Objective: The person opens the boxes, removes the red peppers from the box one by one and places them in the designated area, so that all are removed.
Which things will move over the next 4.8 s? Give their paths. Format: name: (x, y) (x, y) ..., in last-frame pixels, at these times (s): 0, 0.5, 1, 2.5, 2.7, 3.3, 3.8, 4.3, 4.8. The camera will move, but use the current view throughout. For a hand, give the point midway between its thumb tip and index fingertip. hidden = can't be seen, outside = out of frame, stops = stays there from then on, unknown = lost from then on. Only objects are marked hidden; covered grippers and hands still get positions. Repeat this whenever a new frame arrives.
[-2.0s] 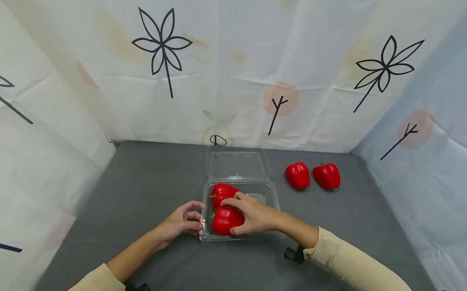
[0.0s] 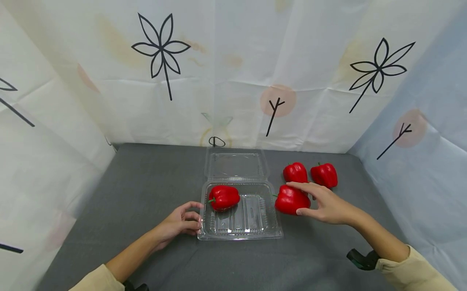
red bell pepper: (292, 200) (313, 199) (328, 200) (333, 198) stops
right hand: (291, 202) (314, 201) (330, 199) (337, 188) (325, 181) (270, 185) (246, 193) (230, 198) (228, 197)

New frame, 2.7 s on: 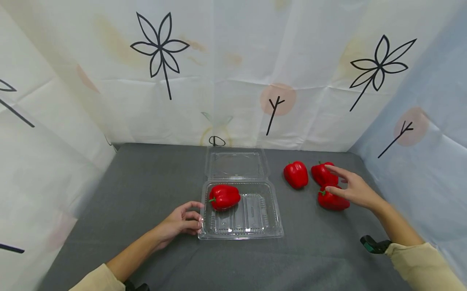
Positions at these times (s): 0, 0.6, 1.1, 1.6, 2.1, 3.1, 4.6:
red bell pepper: (225, 197) (225, 197) (225, 197) (225, 197) (225, 197) (225, 201) (272, 196)
right hand: (326, 180) (270, 184) (246, 192) (231, 197) (228, 196) (226, 201) (276, 197)

